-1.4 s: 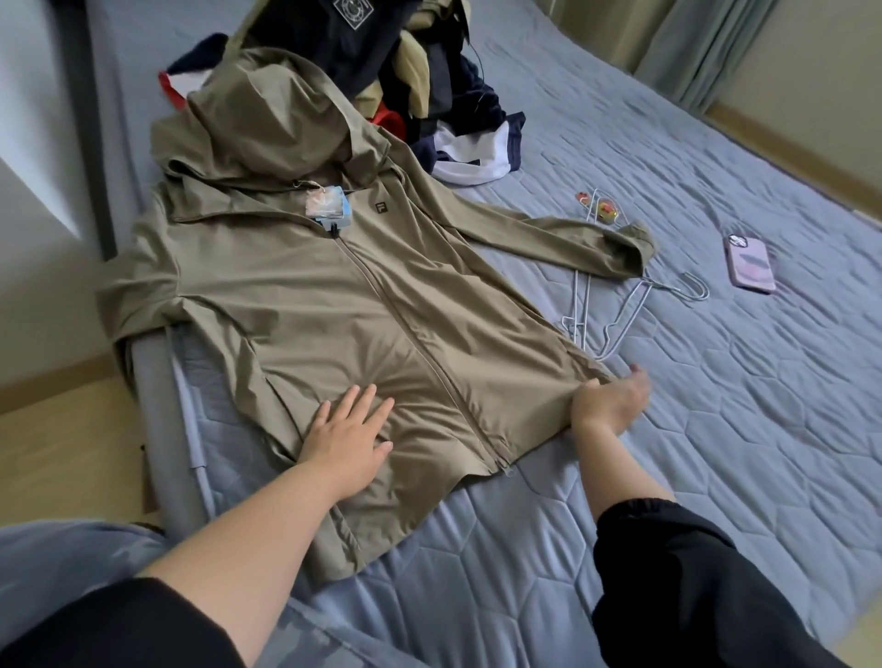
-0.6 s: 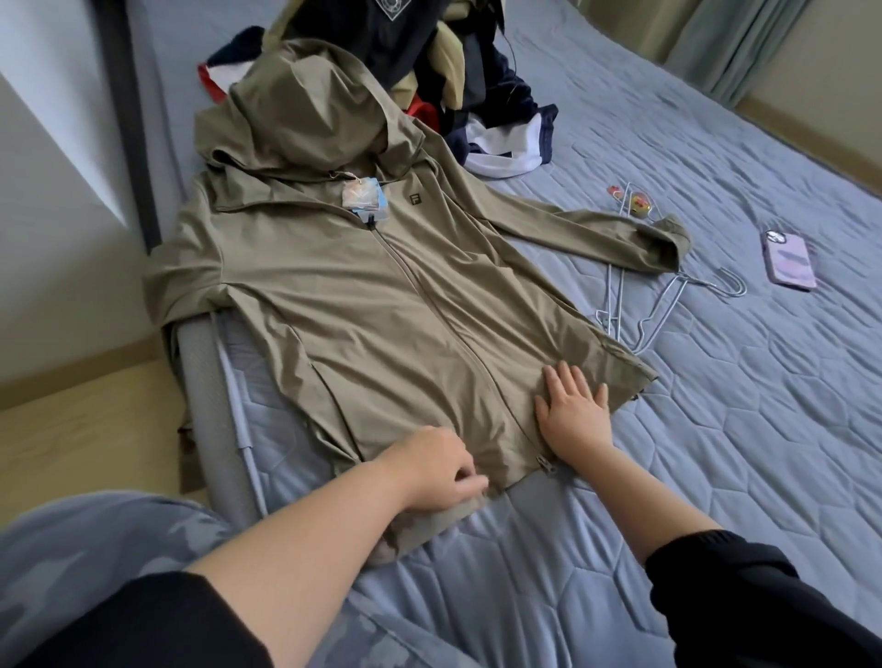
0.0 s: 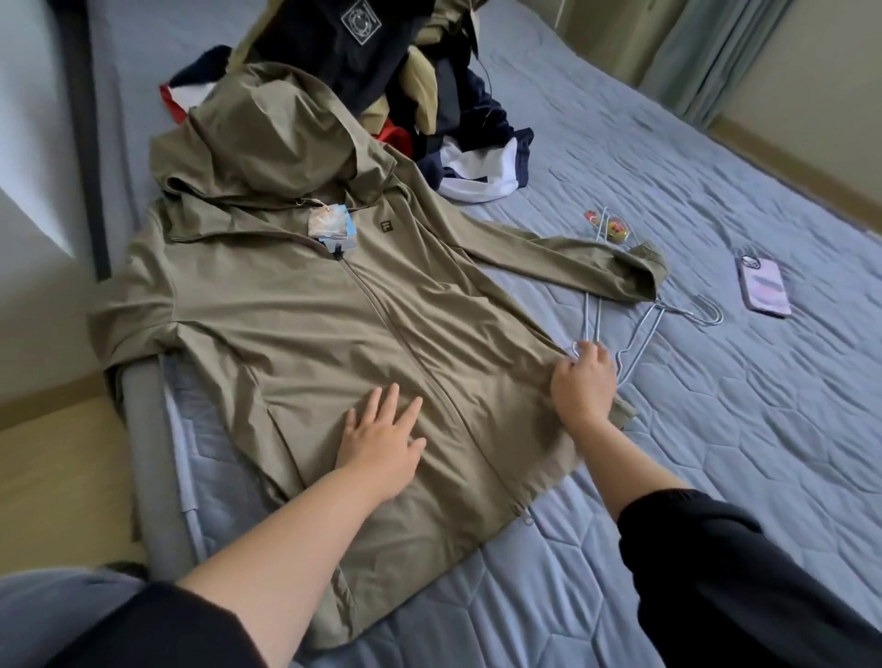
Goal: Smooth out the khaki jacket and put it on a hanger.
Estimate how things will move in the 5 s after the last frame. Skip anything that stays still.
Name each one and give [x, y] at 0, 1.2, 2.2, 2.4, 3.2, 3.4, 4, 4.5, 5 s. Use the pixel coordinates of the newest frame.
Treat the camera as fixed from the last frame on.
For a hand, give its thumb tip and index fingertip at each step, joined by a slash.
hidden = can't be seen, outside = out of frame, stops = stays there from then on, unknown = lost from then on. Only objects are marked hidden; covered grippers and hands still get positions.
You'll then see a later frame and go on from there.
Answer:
khaki hooded jacket: [379, 337] [369, 362] stops
white wire hanger: [617, 324] hidden [585, 265] [604, 259] [530, 193] [491, 168] [265, 219] [226, 331] [226, 331]
white wire hanger: [630, 317] [775, 300] [650, 237] [646, 223] [597, 169] [564, 148] [412, 120] [552, 205] [745, 340]
left hand: [422, 432]/[416, 390] [455, 427]/[449, 388] [441, 421]/[430, 388] [440, 420]/[428, 391] [448, 278]/[443, 274] [447, 255]/[435, 252] [348, 251]/[329, 226] [442, 293]/[448, 281] [480, 350]/[490, 344]
right hand: [570, 359]/[579, 348] [695, 346]/[687, 338] [620, 335]/[610, 327] [602, 306]/[590, 302] [602, 277]/[588, 275] [582, 265]/[572, 263] [507, 265]/[497, 271] [577, 310]/[563, 303] [609, 367]/[611, 366]

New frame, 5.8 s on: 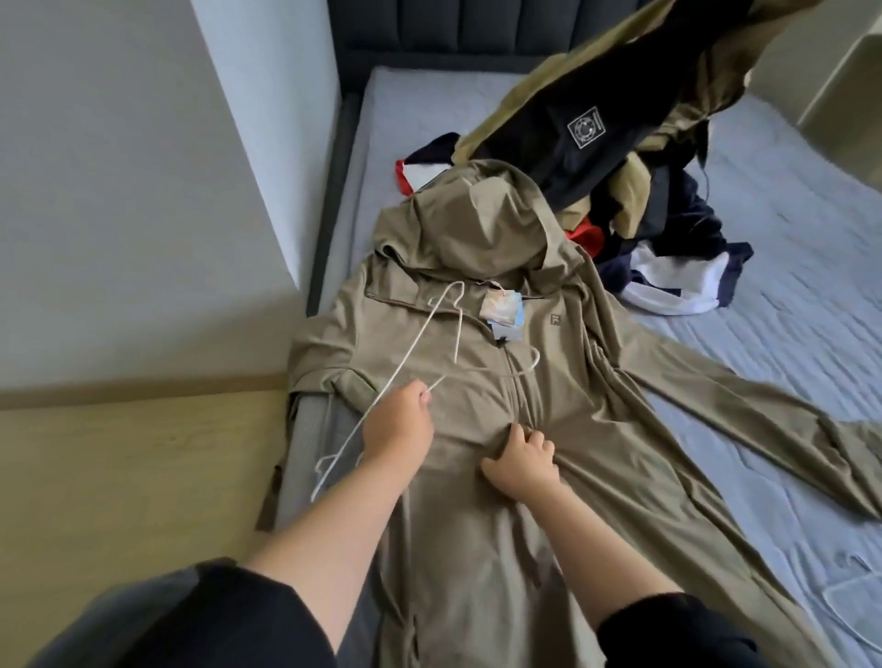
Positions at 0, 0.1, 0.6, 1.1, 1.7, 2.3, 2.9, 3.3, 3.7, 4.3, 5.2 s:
white wire hanger: [420, 369] [443, 358] [519, 295] [560, 384] [564, 379] [541, 356] [515, 334] [524, 324] [496, 309] [474, 297] [381, 305]
left hand: [420, 388]/[422, 400] [433, 385]/[437, 396] [475, 407]/[477, 419] [416, 352]/[423, 336] [393, 301]/[408, 295] [378, 328]/[396, 320] [354, 326]/[378, 316] [332, 319]/[357, 310] [433, 360]/[454, 349] [394, 320]/[393, 315] [344, 334]/[345, 356]
right hand: [486, 456]/[511, 431] [491, 423]/[485, 414] [544, 281]/[529, 274] [526, 396]/[535, 394] [521, 396]/[537, 390] [538, 363]/[529, 354] [505, 305]/[509, 326] [548, 298]/[548, 322] [504, 284]/[504, 307] [474, 277]/[481, 303] [519, 328]/[523, 327]

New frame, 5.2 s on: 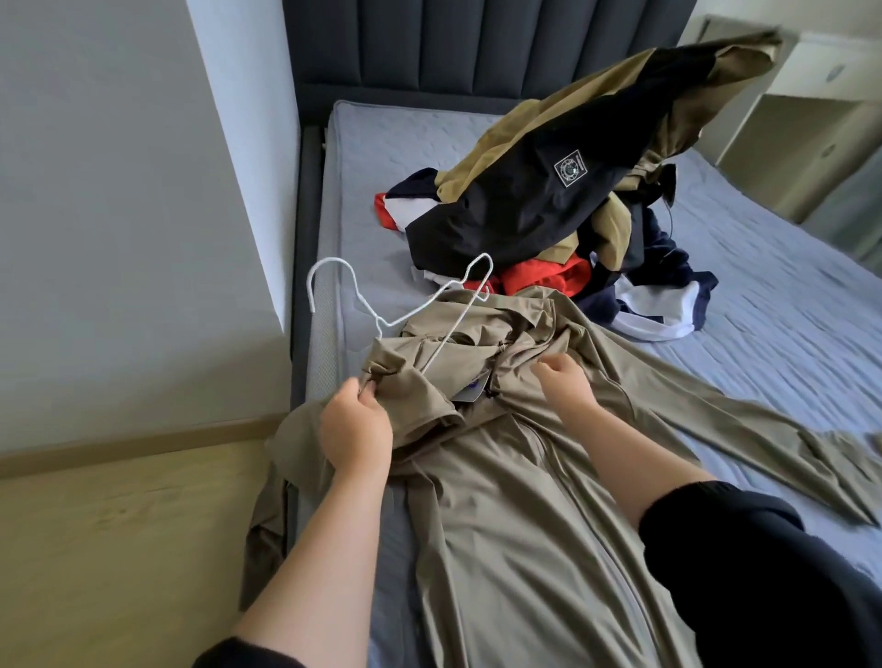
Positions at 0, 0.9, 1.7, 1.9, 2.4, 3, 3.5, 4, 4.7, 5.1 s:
khaki hooded jacket: [510, 482] [521, 479] [523, 500] [525, 494] [512, 437] outside outside hidden hidden hidden
white wire hanger: [407, 351] [458, 377] [462, 370] [466, 367] [478, 253] hidden hidden hidden hidden hidden
left hand: [359, 384]/[363, 408] [396, 391]/[399, 407] [413, 385]/[418, 392] [416, 384]/[422, 391] [400, 242]/[411, 249] unknown
right hand: [535, 365]/[535, 362] [580, 357]/[583, 346] [536, 392]/[507, 396] [537, 348]/[525, 319] [528, 226]/[516, 245] unknown

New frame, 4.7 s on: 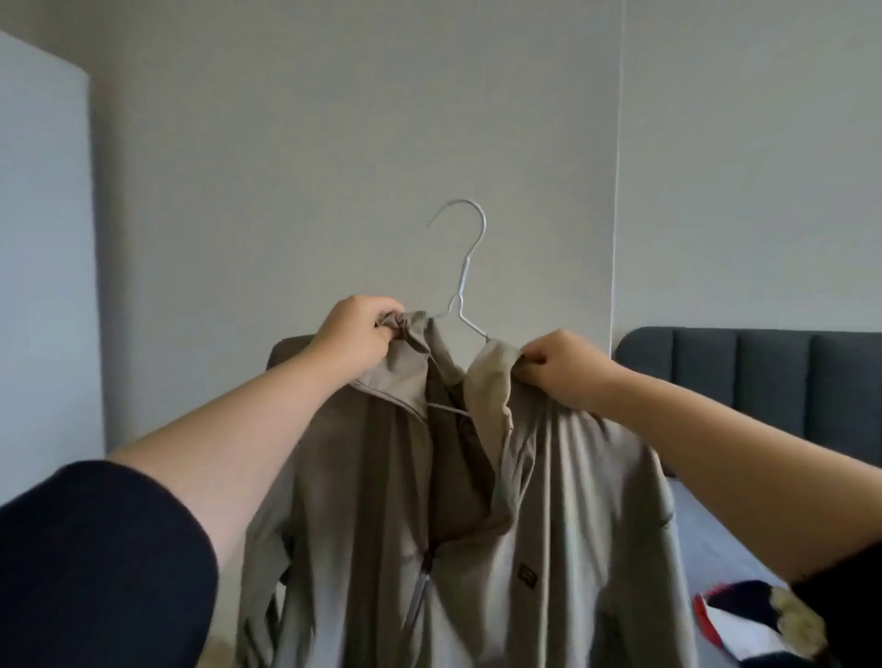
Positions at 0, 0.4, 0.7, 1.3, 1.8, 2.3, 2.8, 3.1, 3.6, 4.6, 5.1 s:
khaki hooded jacket: [455, 551] [397, 571] [402, 568] [383, 618] [337, 625] [368, 658] [424, 642] [449, 637] [691, 533] outside outside
white wire hanger: [452, 358] [438, 356] [429, 352] [373, 378] [366, 394] [381, 411] [417, 407] [446, 393] [625, 220] outside outside
left hand: [384, 329]/[404, 322] [357, 362]/[367, 342] [308, 378]/[311, 360] [282, 369]/[273, 388] [271, 380]/[255, 399] [281, 397]/[268, 417] [314, 420]/[306, 436] [362, 401]/[342, 420] [511, 201]/[503, 229] outside outside
right hand: [508, 364]/[518, 383] [497, 376]/[498, 392] [489, 369]/[502, 389] [458, 383]/[455, 403] [406, 335]/[408, 364] [423, 414]/[440, 430] [479, 390]/[477, 395] [515, 377]/[507, 375] [778, 182]/[749, 180] outside outside

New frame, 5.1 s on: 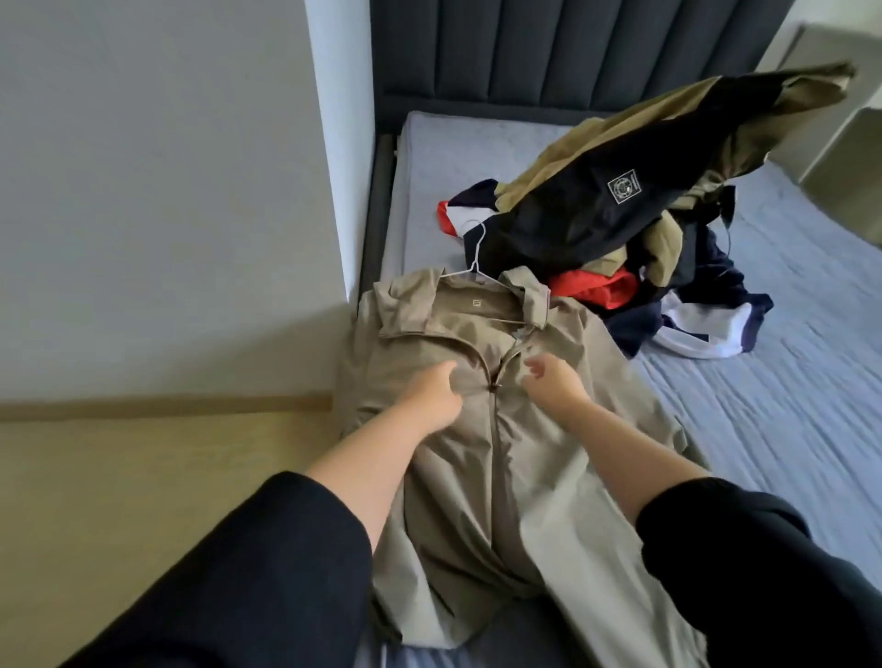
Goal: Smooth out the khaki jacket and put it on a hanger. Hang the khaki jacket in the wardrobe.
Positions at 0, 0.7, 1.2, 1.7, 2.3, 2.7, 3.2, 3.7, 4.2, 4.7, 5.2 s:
khaki hooded jacket: [496, 461] [497, 464] [496, 455] [496, 450] [489, 442] [487, 439] [479, 427] [478, 435] [480, 437] [473, 424] [460, 369]
white wire hanger: [474, 292] [474, 292] [474, 292] [474, 292] [474, 292] [474, 292] [474, 292] [474, 292] [481, 298] [476, 277] [444, 184]
left hand: [456, 390]/[453, 358] [498, 439]/[459, 395] [495, 440]/[458, 393] [498, 391]/[480, 405] [481, 415]/[467, 421] [500, 369]/[477, 388] [481, 375]/[450, 385] [478, 378]/[452, 389] [467, 400]/[448, 411] [469, 356]/[442, 342] [392, 190]/[365, 182]
right hand: [528, 379]/[523, 364] [493, 389]/[495, 382] [501, 368]/[504, 374] [500, 370]/[499, 377] [504, 336]/[508, 343] [499, 342]/[500, 350] [493, 310]/[495, 319] [495, 290]/[493, 298] [506, 299]/[496, 295] [479, 256]/[475, 278] [440, 23]/[435, 94]

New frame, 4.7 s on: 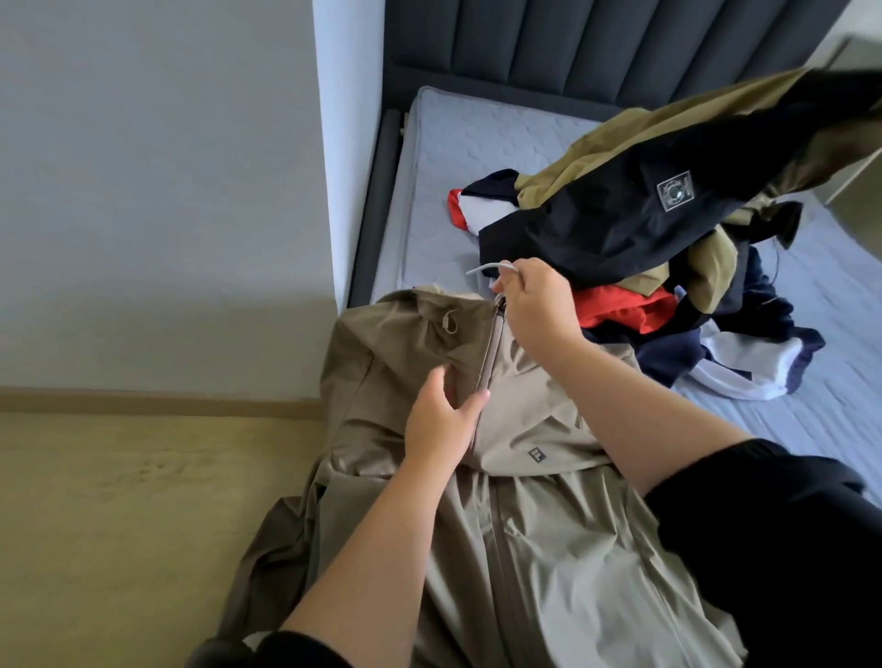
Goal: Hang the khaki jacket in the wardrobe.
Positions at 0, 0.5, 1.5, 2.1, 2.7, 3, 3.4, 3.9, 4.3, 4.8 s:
khaki hooded jacket: [489, 489] [494, 456] hidden hidden hidden hidden hidden hidden hidden hidden
white wire hanger: [499, 289] [494, 154] hidden hidden hidden hidden hidden hidden hidden hidden
left hand: [483, 388]/[448, 365] [412, 162]/[371, 148] unknown
right hand: [508, 264]/[499, 291] outside/[501, 6] unknown

